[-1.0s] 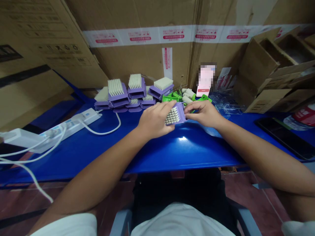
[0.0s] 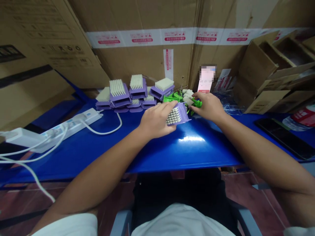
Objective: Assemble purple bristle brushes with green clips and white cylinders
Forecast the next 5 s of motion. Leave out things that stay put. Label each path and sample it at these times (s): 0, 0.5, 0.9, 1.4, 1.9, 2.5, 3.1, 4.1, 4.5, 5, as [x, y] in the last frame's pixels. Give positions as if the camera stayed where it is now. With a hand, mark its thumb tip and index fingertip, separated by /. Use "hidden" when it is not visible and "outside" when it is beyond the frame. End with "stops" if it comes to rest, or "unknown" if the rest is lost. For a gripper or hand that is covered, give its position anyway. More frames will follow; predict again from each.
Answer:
white cylinder with green end: [190, 102] [190, 102] [192, 100] [197, 98] [195, 102] [192, 106] [188, 112] [194, 113] [194, 110] [193, 111]
left hand: [172, 123]/[176, 102] [172, 124]/[176, 102] [172, 123]/[176, 102] [171, 123]/[175, 102] [171, 123]/[175, 102] [171, 122]/[173, 101] [171, 123]/[175, 103] [176, 126]/[183, 109] [176, 124]/[183, 107] [176, 124]/[181, 109]
right hand: [191, 107]/[191, 99] [191, 107]/[191, 100] [195, 105]/[193, 98] [198, 99]/[201, 89] [195, 99]/[196, 93] [190, 102]/[192, 97] [182, 113]/[185, 109] [178, 113]/[180, 113] [181, 108]/[179, 112] [178, 113]/[176, 111]

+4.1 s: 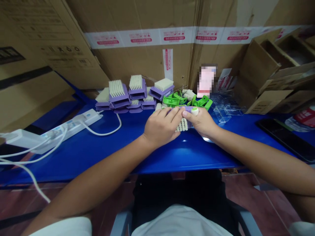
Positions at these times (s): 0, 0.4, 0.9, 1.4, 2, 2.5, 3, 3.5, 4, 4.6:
left hand: [176, 127]/[183, 110] [175, 125]/[183, 107] [175, 125]/[181, 109] [174, 125]/[180, 109] [176, 125]/[182, 110] [177, 124]/[183, 107] [177, 125]/[183, 108] [178, 124]/[184, 108] [179, 125]/[185, 109] [175, 123]/[181, 104]
right hand: [178, 114]/[179, 114] [181, 109]/[179, 112] [177, 114]/[176, 111] [177, 112]/[176, 112] [179, 114]/[178, 115] [192, 92]/[175, 106] [189, 96]/[179, 110] [179, 115]/[181, 112] [185, 107]/[179, 113] [186, 105]/[182, 113]

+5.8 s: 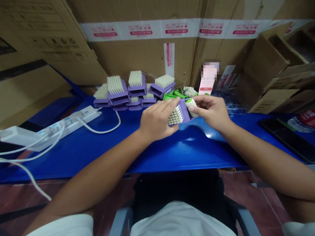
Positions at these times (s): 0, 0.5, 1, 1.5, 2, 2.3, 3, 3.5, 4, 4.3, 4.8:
white cylinder with green end: [192, 108] [193, 105] [192, 109] [192, 106] [193, 104] [190, 108] [190, 108] [187, 113] stops
right hand: [185, 111]/[188, 103] [190, 102]/[189, 99] [185, 107]/[188, 104] [190, 102]/[190, 101] [191, 104]/[188, 102] [188, 108]/[185, 105] [186, 112]/[186, 104] [181, 119]/[180, 112] [180, 120]/[177, 114] [181, 116]/[180, 111] [179, 120]/[177, 111]

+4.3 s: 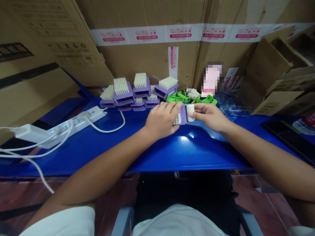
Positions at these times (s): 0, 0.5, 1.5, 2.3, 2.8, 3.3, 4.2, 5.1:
white cylinder with green end: [190, 113] [189, 114] [192, 110] [203, 102] [196, 110] [198, 108] [195, 106] [195, 105]
left hand: [175, 122]/[180, 103] [175, 124]/[181, 104] [176, 120]/[179, 100] [178, 119]/[181, 97] [181, 118]/[180, 97] [181, 118]/[180, 95] [175, 117]/[180, 95] [175, 118]/[180, 96]
right hand: [184, 117]/[183, 112] [183, 120]/[180, 112] [186, 114]/[187, 107] [203, 99]/[198, 95] [190, 119]/[197, 106] [194, 119]/[200, 104] [196, 107]/[199, 98] [196, 104]/[196, 97]

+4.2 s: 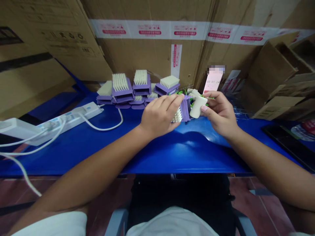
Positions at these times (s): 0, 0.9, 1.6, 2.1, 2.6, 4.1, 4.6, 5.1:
white cylinder with green end: [198, 107] [198, 106] [195, 109] [196, 112] [196, 114] [196, 116] [194, 116] [193, 115]
left hand: [175, 118]/[183, 95] [176, 118]/[182, 96] [176, 120]/[183, 98] [178, 121]/[185, 100] [177, 122]/[186, 103] stops
right hand: [200, 108]/[202, 99] [199, 105]/[199, 98] [196, 111]/[197, 101] [192, 117]/[198, 104] [192, 119]/[195, 107] [188, 123]/[199, 108] [190, 118]/[194, 110] [189, 118]/[194, 108]

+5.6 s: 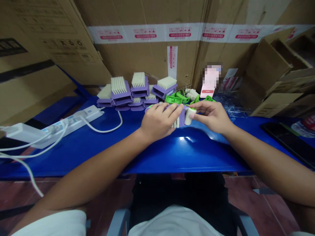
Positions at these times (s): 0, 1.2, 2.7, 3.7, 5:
white cylinder with green end: [190, 116] [191, 113] [188, 109] [187, 112] [188, 113]
left hand: [171, 123]/[181, 106] [174, 122]/[180, 103] [173, 118]/[177, 100] [170, 122]/[176, 103] [171, 122]/[176, 103]
right hand: [186, 119]/[187, 110] [189, 114]/[190, 105] [213, 163]/[210, 160] [184, 112]/[181, 108] [182, 115]/[183, 111]

